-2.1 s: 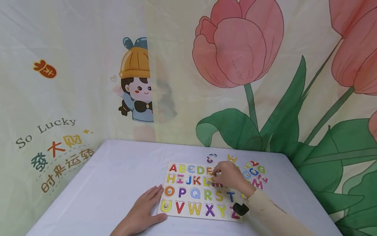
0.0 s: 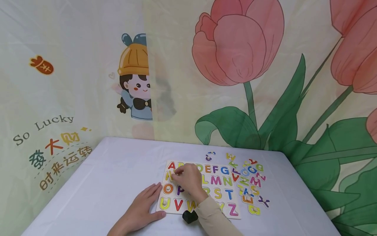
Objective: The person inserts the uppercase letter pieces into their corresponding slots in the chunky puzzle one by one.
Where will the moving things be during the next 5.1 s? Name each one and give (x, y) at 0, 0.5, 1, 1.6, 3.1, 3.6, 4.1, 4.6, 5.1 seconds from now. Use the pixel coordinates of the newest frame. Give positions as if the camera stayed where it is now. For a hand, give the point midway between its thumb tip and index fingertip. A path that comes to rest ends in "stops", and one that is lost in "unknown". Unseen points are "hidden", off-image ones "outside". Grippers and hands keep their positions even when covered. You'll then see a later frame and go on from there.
purple letter P piece: (209, 158) (209, 158) (209, 158) (209, 158) (209, 158) (208, 157) (208, 157) (207, 161) (196, 173)
right hand: (172, 175) (170, 176) (168, 175) (167, 176) (208, 159) (207, 158) (206, 159) (205, 163) (195, 174)

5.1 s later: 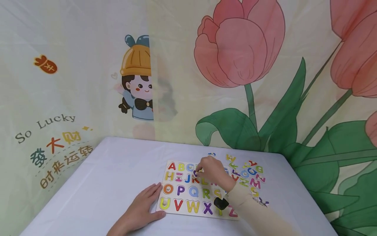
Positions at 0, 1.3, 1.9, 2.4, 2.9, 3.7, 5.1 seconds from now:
purple letter P piece: (196, 173) (181, 187) stops
right hand: (195, 174) (179, 187) (178, 187) (177, 187) (177, 188) (177, 189) (210, 153)

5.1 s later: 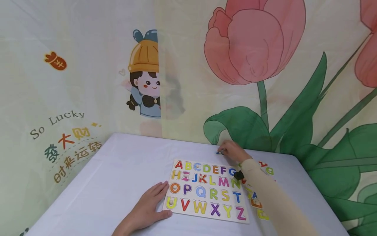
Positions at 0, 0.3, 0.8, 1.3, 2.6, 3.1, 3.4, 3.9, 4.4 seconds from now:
blue letter J piece: (220, 152) (220, 152) (220, 153) (211, 165) (195, 178) stops
right hand: (219, 153) (219, 153) (218, 153) (209, 166) (192, 178) (192, 178) (192, 179) (225, 160) (240, 157)

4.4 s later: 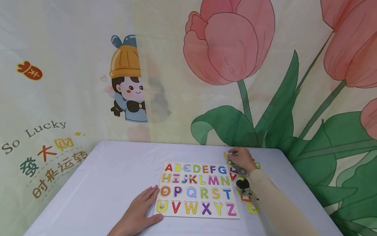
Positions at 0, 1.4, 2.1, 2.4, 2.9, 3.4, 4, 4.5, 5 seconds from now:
yellow letter W piece: (228, 155) (224, 162) (203, 196) (191, 203) (190, 207) stops
right hand: (227, 155) (223, 163) (203, 199) (191, 205) (187, 209) (187, 210) (187, 210) (187, 210) (207, 188)

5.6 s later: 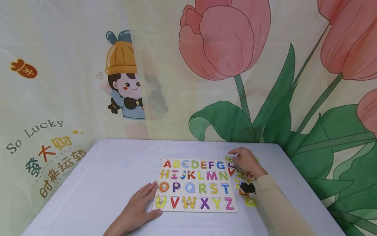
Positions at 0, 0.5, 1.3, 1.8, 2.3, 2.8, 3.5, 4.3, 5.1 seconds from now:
green letter R piece: (229, 158) (229, 158) (228, 157) (223, 169) (214, 180) (203, 188) stops
right hand: (229, 157) (228, 158) (227, 157) (222, 168) (212, 180) (202, 187) (200, 187) (200, 188) (204, 190)

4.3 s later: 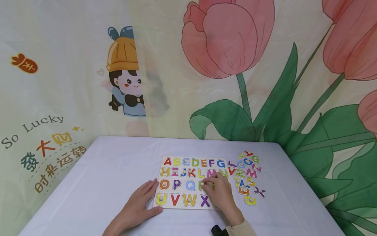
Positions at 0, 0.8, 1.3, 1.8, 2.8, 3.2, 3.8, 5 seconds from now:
purple letter F piece: (232, 164) (232, 164) (233, 164) (233, 163) (222, 163) (213, 163) stops
right hand: (200, 186) (204, 188) (225, 169) (232, 163) (221, 162) (212, 163) (210, 163) (243, 156)

